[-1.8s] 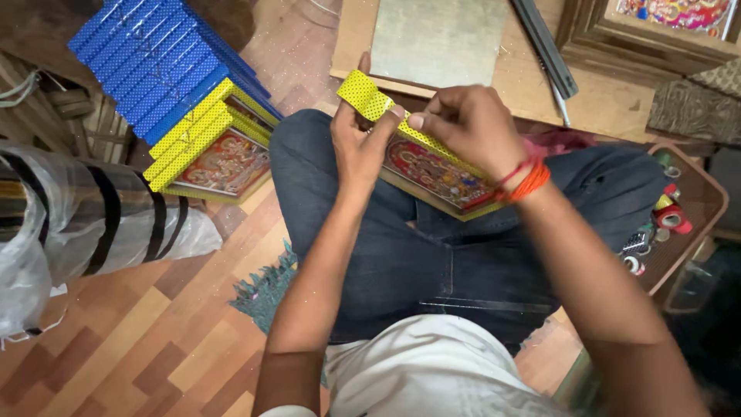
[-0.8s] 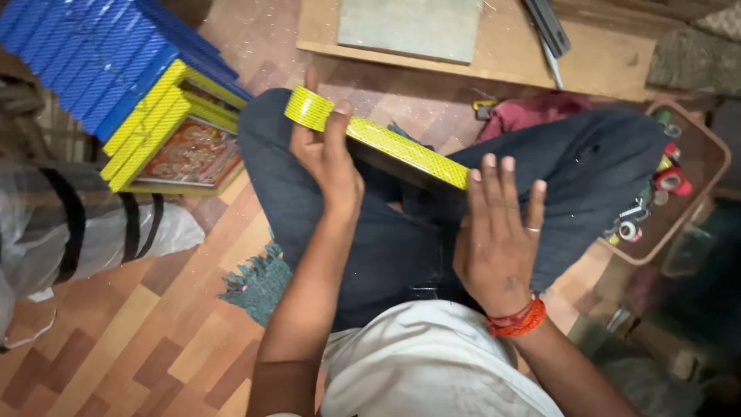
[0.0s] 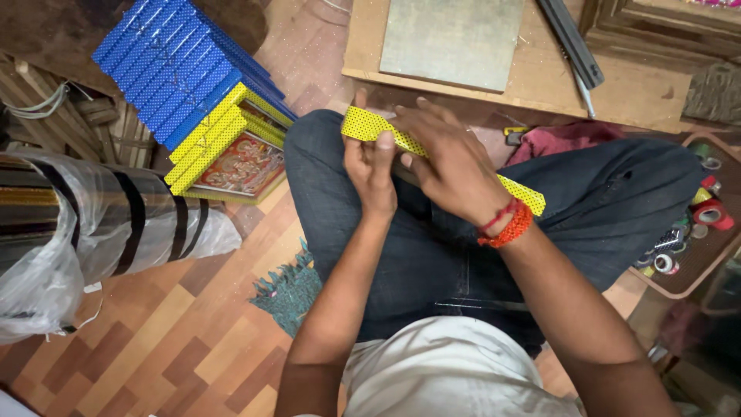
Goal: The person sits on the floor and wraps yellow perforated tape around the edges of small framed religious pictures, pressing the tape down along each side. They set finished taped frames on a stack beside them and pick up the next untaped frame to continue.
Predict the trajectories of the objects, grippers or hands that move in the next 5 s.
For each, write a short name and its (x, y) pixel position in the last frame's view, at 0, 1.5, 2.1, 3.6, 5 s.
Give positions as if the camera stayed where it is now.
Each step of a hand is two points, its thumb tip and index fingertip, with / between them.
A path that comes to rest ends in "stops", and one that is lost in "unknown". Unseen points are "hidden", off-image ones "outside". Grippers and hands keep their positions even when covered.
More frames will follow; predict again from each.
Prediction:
yellow-taped picture frame: (454, 180) (471, 153) (477, 152) (478, 156) (459, 167)
yellow dotted tape roll: (361, 124) (400, 17) (404, 43) (413, 57) (390, 81)
left hand: (380, 134)/(360, 98) (423, 43)/outside (459, 74)/(409, 7) (459, 82)/(421, 20) (443, 92)/(386, 41)
right hand: (409, 162)/(394, 120) (515, 161)/(520, 147) (526, 161)/(531, 146) (509, 143)/(505, 84) (475, 153)/(466, 99)

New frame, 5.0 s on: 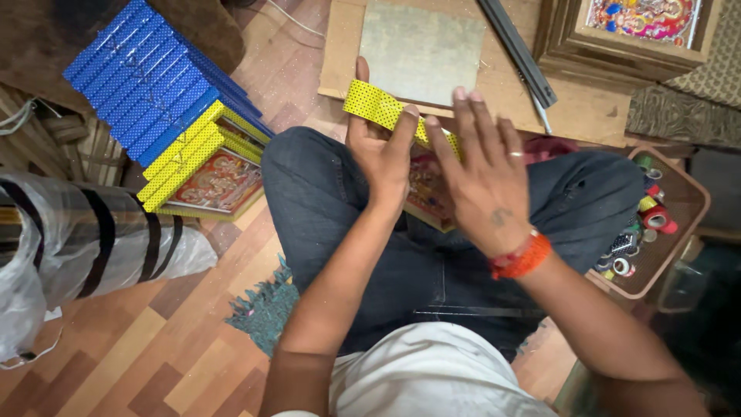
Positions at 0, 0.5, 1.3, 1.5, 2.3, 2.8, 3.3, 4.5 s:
yellow-taped picture frame: (431, 180) (446, 183) (439, 225) (433, 229) (432, 227) (438, 226) (441, 226) (455, 175)
yellow dotted tape roll: (364, 100) (354, 106) (339, 168) (336, 173) (339, 169) (331, 167) (332, 166) hidden
thin clear cutting strip: (465, 313) (465, 313) (488, 212) (482, 210) (465, 201) (454, 196) (461, 200) hidden
left hand: (414, 110)/(360, 63) (410, 117)/(352, 67) (412, 207)/(342, 139) (411, 217)/(333, 140) (413, 215)/(332, 138) (410, 209)/(326, 138) (410, 205)/(326, 134) (479, 106)/(418, 63)
right hand: (445, 165)/(434, 116) (529, 246)/(531, 222) (540, 211)/(524, 202) (461, 165)/(424, 162) (463, 143)/(426, 132) (534, 192)/(474, 174) (521, 192)/(477, 176) (325, 320)/(314, 316)

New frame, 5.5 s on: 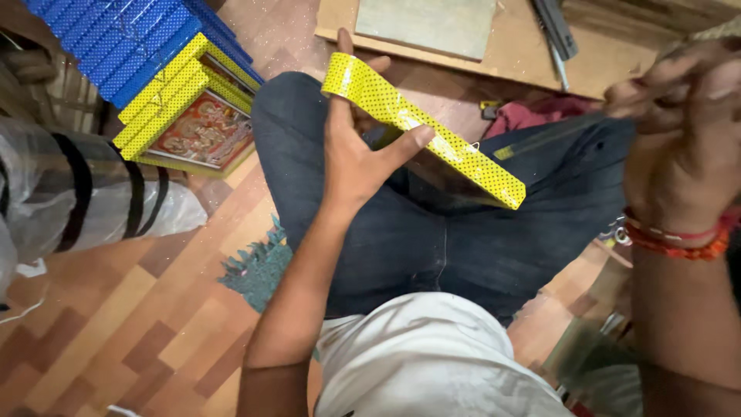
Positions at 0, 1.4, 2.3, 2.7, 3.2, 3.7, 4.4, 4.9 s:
yellow-taped picture frame: (454, 160) (459, 147) (468, 164) (460, 167) (455, 177) (478, 165) (502, 188) (498, 195)
yellow dotted tape roll: (344, 76) (347, 90) (415, 142) (434, 116) (412, 112) (370, 129) (407, 148) (415, 150)
thin clear cutting strip: (562, 130) (464, 278) stops
left hand: (425, 133)/(352, 49) (427, 111)/(338, 58) (442, 160)/(449, 116) (434, 163)/(441, 127) (422, 163)/(435, 120) (448, 164)/(407, 96) (462, 188)/(452, 131) (468, 196)/(461, 137)
right hand: (688, 95)/(708, 72) (495, 231)/(499, 214) (473, 181)/(483, 145) (468, 191)/(474, 154) (481, 207)/(509, 196) (508, 181)/(536, 155) (522, 203)/(549, 176) (518, 212)/(545, 185)

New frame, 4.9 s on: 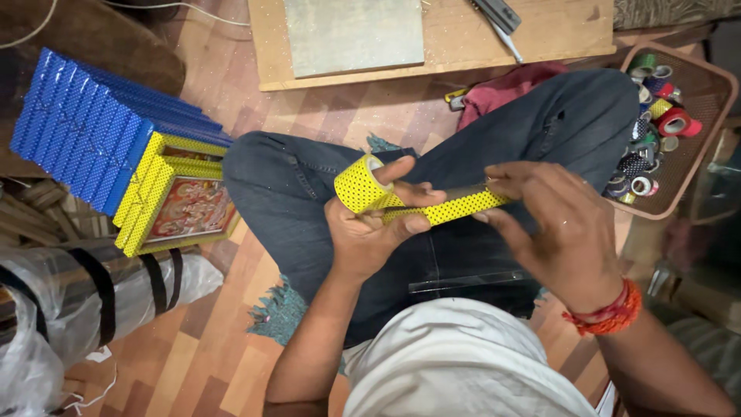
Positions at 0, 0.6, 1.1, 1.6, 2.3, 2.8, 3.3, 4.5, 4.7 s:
yellow-taped picture frame: (454, 205) (457, 212) (447, 210) (444, 215) (437, 219) (431, 213) (443, 203) (419, 188) (424, 189)
yellow dotted tape roll: (362, 184) (354, 181) (338, 175) (335, 173) (332, 163) (329, 160) (342, 154) (304, 146) (306, 148)
left hand: (424, 215)/(405, 157) (416, 225)/(400, 157) (398, 220)/(379, 152) (394, 222)/(374, 149) (393, 215)/(370, 133) (390, 208)/(366, 128) (414, 191)/(380, 120) (366, 171)/(329, 110) (365, 172)/(329, 109)
right hand: (480, 216)/(496, 185) (473, 229)/(488, 189) (457, 216)/(483, 210) (479, 212)/(500, 183) (481, 208)/(504, 171) (461, 219)/(468, 200) (485, 201)/(540, 190) (451, 178)/(488, 155) (459, 176)/(499, 155)

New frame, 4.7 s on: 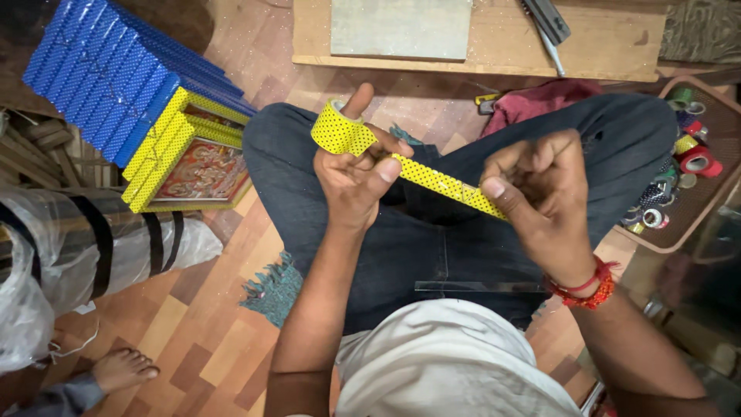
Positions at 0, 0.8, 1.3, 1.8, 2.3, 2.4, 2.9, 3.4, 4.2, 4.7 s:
yellow-taped picture frame: (449, 189) (449, 184) (157, 237) (190, 191) stops
yellow dotted tape roll: (338, 129) (322, 161) (83, 311) (89, 260) (273, 36) (259, 28) (259, 55) stops
plain wooden picture frame: hidden hidden hidden hidden hidden hidden outside outside outside (400, 27)
left hand: (396, 163)/(367, 93) (390, 185)/(349, 122) (122, 268)/(62, 278) (138, 212)/(65, 233) (296, 65)/(276, 44) (283, 56)/(268, 39) (280, 56)/(262, 43) (299, 61)/(293, 50) (292, 51)/(288, 39) (333, 72)/(324, 48)
right hand: (489, 181)/(535, 167) (564, 149)/(566, 143) (508, 143)/(512, 146) (479, 138)/(478, 127) (493, 160)/(497, 149) (534, 164)/(540, 154) (606, 20)/outside outside (487, 35)/(493, 17) (416, 106)/(417, 70)

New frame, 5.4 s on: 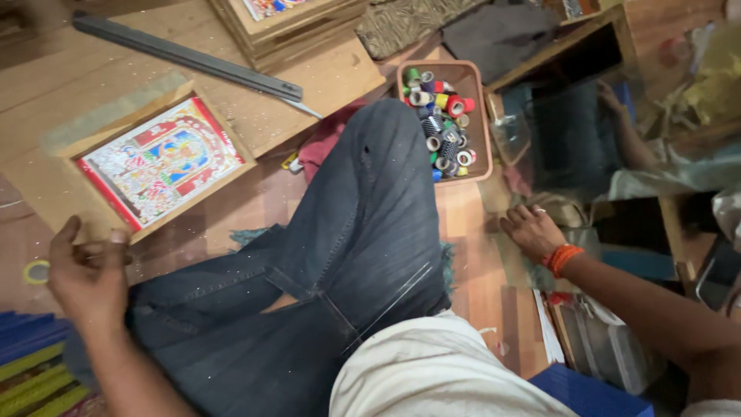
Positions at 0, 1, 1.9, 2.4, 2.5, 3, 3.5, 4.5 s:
plain wooden picture frame: (162, 162) (162, 162) (174, 160) (178, 161) (178, 161) (180, 161) (172, 161) (189, 156)
clear glass sheet: (527, 249) (484, 275) (162, 156) (173, 157) (174, 156) (176, 158) (172, 158) (178, 157)
left hand: (120, 238)/(78, 225) (95, 240)/(69, 232) (165, 239)/(116, 214) (156, 243)/(126, 221) (150, 245)/(124, 223) (141, 239)/(117, 223) (132, 235)/(99, 211) (109, 226)/(77, 206)
right hand: (520, 241)/(504, 221) (522, 179)/(503, 161) (187, 107)/(163, 87) (264, 179)/(245, 158) (262, 180)/(246, 161) (262, 186)/(248, 168) (262, 163)/(251, 148) (265, 125)/(239, 110)

